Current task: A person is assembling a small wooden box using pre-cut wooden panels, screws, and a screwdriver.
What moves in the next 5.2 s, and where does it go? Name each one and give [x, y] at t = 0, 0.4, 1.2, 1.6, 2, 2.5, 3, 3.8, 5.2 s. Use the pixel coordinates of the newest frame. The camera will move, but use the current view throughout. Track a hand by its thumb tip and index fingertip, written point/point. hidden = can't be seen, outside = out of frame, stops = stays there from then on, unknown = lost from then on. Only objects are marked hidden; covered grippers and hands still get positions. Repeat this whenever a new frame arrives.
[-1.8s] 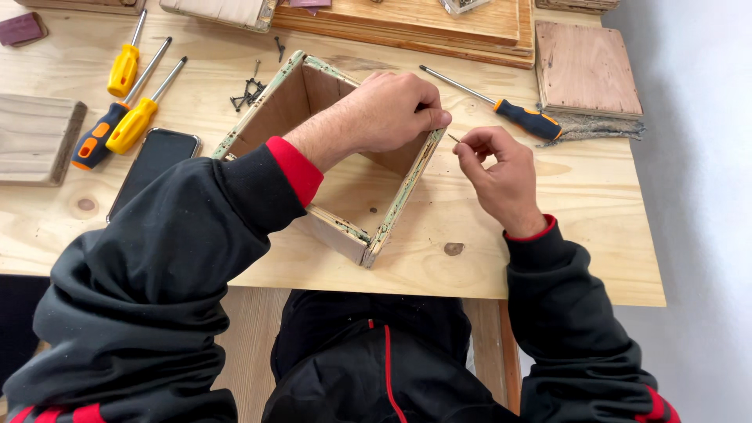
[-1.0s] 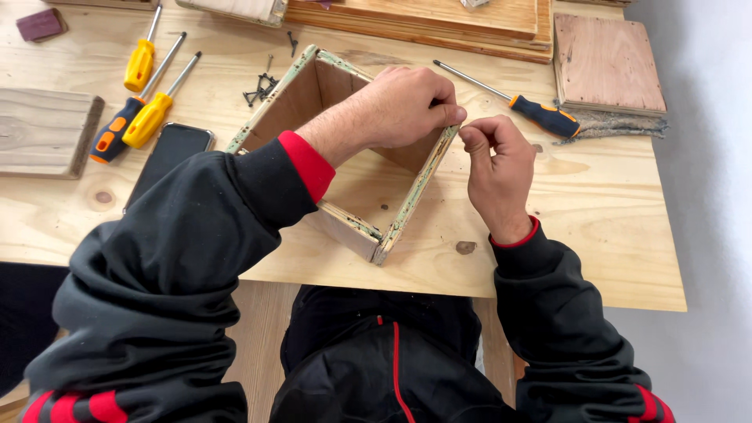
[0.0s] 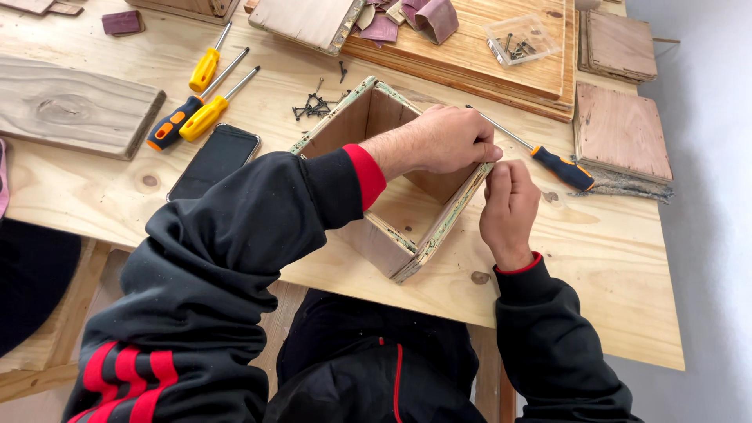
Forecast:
long black and orange screwdriver: [538, 153] [538, 153] [538, 153] [538, 153] [538, 153] [538, 153] [538, 153] [538, 153] [590, 228]
right hand: [509, 162]/[488, 186] [501, 163]/[491, 180] [509, 162]/[491, 177] [504, 164]/[493, 174] [503, 168]/[491, 168] [498, 163]/[487, 180] [502, 168]/[489, 183] [516, 159]/[509, 179] [615, 245]/[627, 233]

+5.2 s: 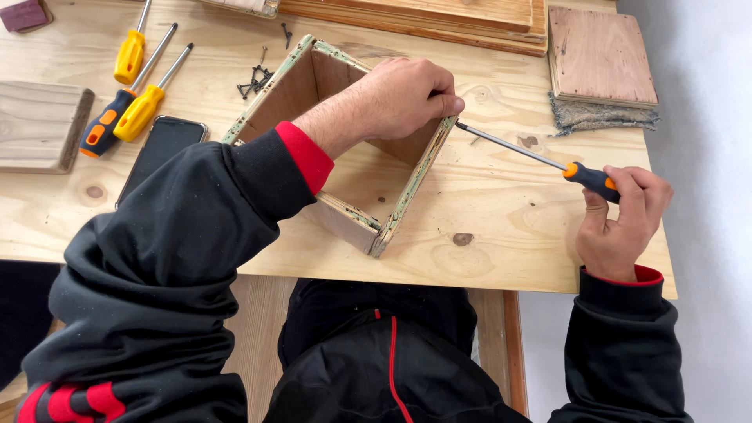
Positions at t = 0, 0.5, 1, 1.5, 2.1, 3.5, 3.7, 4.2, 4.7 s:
long black and orange screwdriver: [569, 170] [569, 170] [585, 170] [583, 178] [577, 189] [524, 154] stops
left hand: [461, 102]/[435, 114] [460, 102]/[434, 114] [460, 103]/[439, 114] [457, 104]/[437, 114] [458, 104]/[432, 115] [386, 219]/[364, 188] [408, 272]/[357, 210] [396, 229]/[356, 209] [398, 232]/[356, 207]
right hand: [597, 184]/[608, 170] [598, 188]/[608, 169] [655, 195]/[664, 181] [686, 205]/[662, 190] [651, 223]/[660, 205] [536, 197]/[554, 175] [429, 257]/[429, 238] [385, 260]/[383, 233] [388, 254]/[383, 230]

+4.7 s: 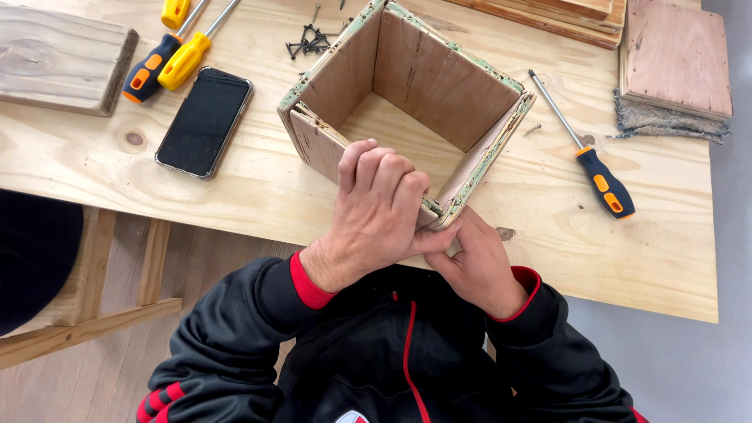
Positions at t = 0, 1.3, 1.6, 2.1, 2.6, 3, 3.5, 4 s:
wooden box: [404, 122] [419, 85] stops
long black and orange screwdriver: [584, 152] [584, 152] [584, 152] [584, 152] [584, 152] [585, 153] [618, 230] [615, 224]
small metal screw: [532, 129] [499, 177] [496, 181] stops
left hand: [459, 221]/[416, 189] [499, 179]/[449, 155] [501, 184]/[447, 155] [504, 184]/[450, 156] [506, 192]/[449, 157] [498, 183]/[450, 158] [497, 179]/[449, 157] [496, 177]/[446, 157]
right hand: [429, 241]/[428, 216] [497, 184]/[497, 179] [495, 181]/[496, 172] [488, 184]/[504, 172] [489, 184]/[497, 174] [573, 180]/[605, 151] [640, 234]/[638, 219] [632, 236]/[635, 213]

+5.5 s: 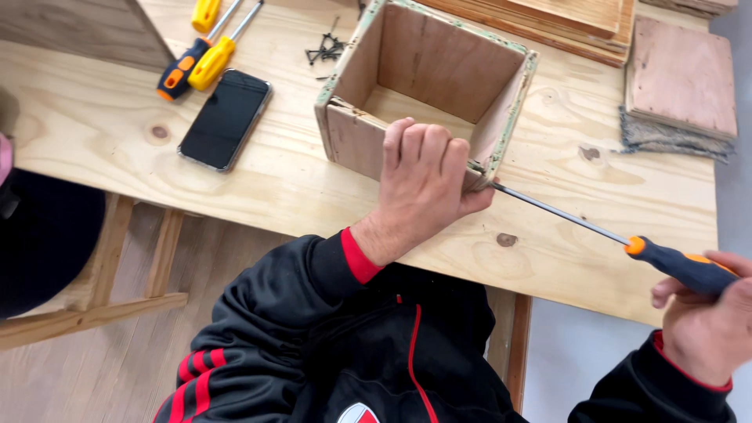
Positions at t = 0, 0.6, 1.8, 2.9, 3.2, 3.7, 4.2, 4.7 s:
wooden box: [425, 94] [429, 92] [480, 91] [482, 101] [481, 98] [478, 82] [438, 115] [445, 103]
long black and orange screwdriver: [633, 246] [605, 191] [587, 195] [594, 193] stops
small metal screw: hidden hidden hidden [376, 130] [374, 131] [346, 97] [310, 106] [501, 248]
left hand: [492, 177]/[449, 162] [502, 174]/[470, 167] [345, 67]/[335, 69] [362, 131]/[372, 132] [361, 133]/[370, 133] [342, 111]/[352, 101] [290, 113]/[301, 107] [500, 251]/[502, 246]
right hand: [751, 278]/[703, 253] [660, 226]/[664, 220] [599, 233]/[621, 212] [450, 177]/[492, 124] [462, 135]/[484, 145] [575, 37]/[593, 94] [544, 73]/[546, 101] [495, 297]/[492, 257]

